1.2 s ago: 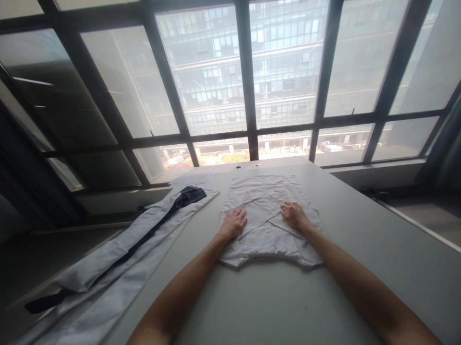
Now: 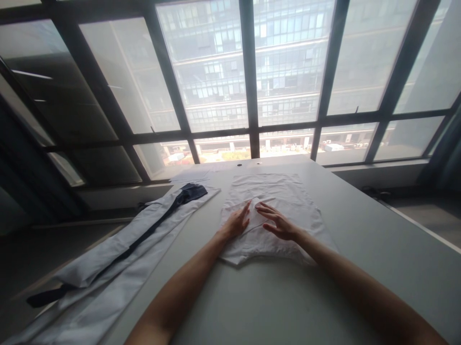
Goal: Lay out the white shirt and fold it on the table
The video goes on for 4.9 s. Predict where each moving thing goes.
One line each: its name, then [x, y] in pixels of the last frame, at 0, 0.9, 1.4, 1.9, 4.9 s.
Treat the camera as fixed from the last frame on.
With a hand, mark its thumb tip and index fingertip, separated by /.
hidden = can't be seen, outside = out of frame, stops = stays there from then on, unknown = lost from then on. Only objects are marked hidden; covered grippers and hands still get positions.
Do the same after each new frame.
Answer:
left hand: [248, 220]/[251, 200] [246, 221]/[256, 215] [251, 218]/[257, 210] [252, 217]/[259, 210] [145, 190]/[126, 185]
right hand: [262, 227]/[254, 212] [277, 214]/[274, 213] [270, 214]/[266, 210] [267, 220]/[261, 210] [269, 221]/[266, 214]

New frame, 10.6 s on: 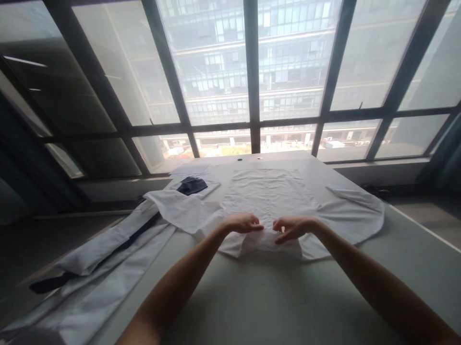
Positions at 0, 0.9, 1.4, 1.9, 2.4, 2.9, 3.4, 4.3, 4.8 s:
left hand: [265, 227]/[257, 232] [260, 215]/[265, 209] [264, 222]/[267, 214] unknown
right hand: [276, 245]/[281, 241] [290, 196]/[273, 200] [320, 197]/[303, 191] [331, 195]/[315, 190] [299, 196]/[290, 195] [321, 196]/[317, 193] [316, 193]/[312, 194] [302, 193]/[297, 193] [295, 196]/[293, 197]

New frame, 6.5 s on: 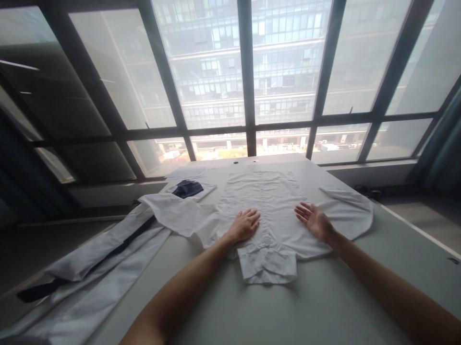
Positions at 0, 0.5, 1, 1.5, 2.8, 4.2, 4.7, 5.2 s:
left hand: [258, 223]/[261, 215] [258, 223]/[261, 215] [261, 224]/[267, 217] [271, 236]/[276, 224] [243, 216]/[242, 207] [245, 212]/[241, 208] [247, 214]/[246, 208] [251, 217]/[253, 211]
right hand: [309, 205]/[301, 204] [294, 215]/[290, 211] [296, 214]/[291, 207] [281, 231]/[277, 220] stops

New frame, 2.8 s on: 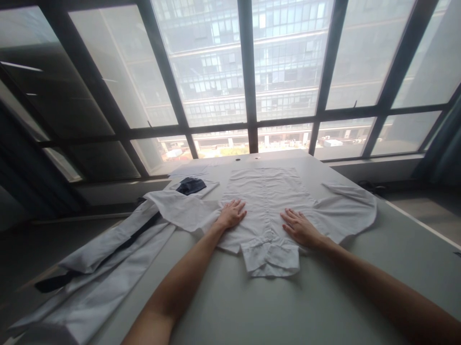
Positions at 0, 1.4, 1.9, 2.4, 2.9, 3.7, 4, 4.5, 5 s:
left hand: [245, 211]/[245, 204] [248, 208]/[243, 204] [250, 210]/[248, 204] [253, 213]/[255, 207] [255, 216]/[257, 210] [259, 220]/[266, 215] [268, 216]/[274, 216] [263, 213]/[267, 212] [265, 218]/[268, 213]
right hand: [284, 226]/[279, 215] [284, 226]/[281, 215] [284, 226]/[281, 215] [285, 226]/[281, 215] [285, 226]/[281, 215] [281, 234]/[274, 229] [287, 220]/[281, 221] [293, 209]/[278, 219] [323, 199]/[311, 196]

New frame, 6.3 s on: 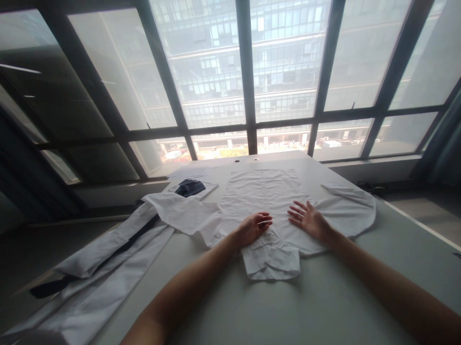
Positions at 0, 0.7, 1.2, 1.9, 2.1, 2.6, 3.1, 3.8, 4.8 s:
right hand: [305, 202]/[295, 200] [291, 225]/[283, 233] [302, 208]/[297, 204] [294, 213]/[283, 216] [297, 208]/[284, 215] [318, 199]/[311, 197] [306, 202]/[298, 200] [318, 198]/[311, 197] [306, 202]/[304, 198]

